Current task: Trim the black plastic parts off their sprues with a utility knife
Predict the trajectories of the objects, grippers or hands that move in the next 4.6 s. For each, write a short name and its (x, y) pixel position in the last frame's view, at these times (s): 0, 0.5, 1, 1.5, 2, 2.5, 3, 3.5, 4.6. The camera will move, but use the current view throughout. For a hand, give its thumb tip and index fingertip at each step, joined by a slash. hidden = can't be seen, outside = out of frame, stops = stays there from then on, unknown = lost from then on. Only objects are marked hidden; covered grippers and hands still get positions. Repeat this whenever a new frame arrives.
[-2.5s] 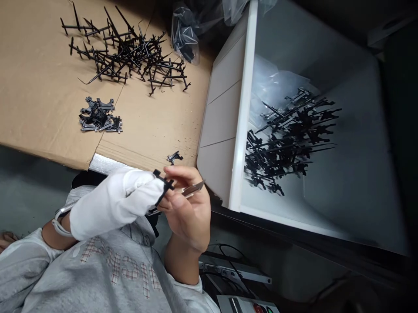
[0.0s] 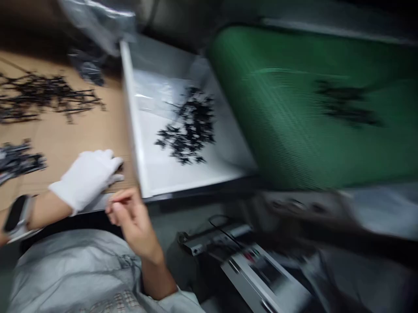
metal utility knife: (112, 203) (112, 210) (118, 209) (104, 210) (89, 216) (89, 222) (86, 221) (80, 219) (85, 222)
small black plastic part: (120, 168) (108, 179) (87, 199) (74, 207) (61, 218) (41, 235) (45, 233) (54, 231) (61, 231)
right hand: (112, 204)/(111, 204) (102, 220)/(115, 209) (91, 202)/(94, 199) (98, 216)/(95, 191) (91, 226)/(81, 200) (89, 231)/(80, 206) (88, 230)/(77, 204) (81, 228)/(64, 206) (84, 232)/(66, 209)

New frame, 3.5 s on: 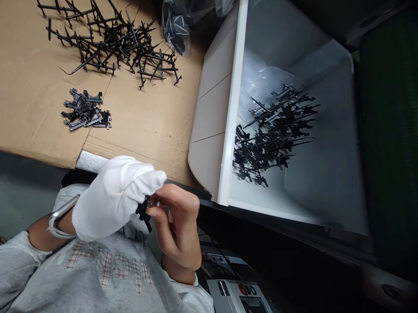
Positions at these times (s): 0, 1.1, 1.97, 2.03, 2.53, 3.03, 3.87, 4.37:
metal utility knife: (154, 203) (165, 212) (181, 211) (184, 212) (169, 224) (167, 222) (169, 222) (180, 237)
small black plastic part: (144, 212) (152, 217) (157, 201) (156, 198) (140, 197) hidden hidden hidden
left hand: (158, 177)/(162, 184) (166, 175)/(153, 198) (165, 173)/(162, 180) (165, 167)/(160, 180) (141, 175)/(149, 171) (93, 86)/(80, 107) unknown
right hand: (143, 208)/(151, 186) (151, 216)/(158, 192) (153, 212)/(163, 182) (151, 202)/(158, 185) (135, 198)/(139, 193) (179, 212)/(162, 187) (181, 203)/(173, 192) (194, 220)/(180, 205)

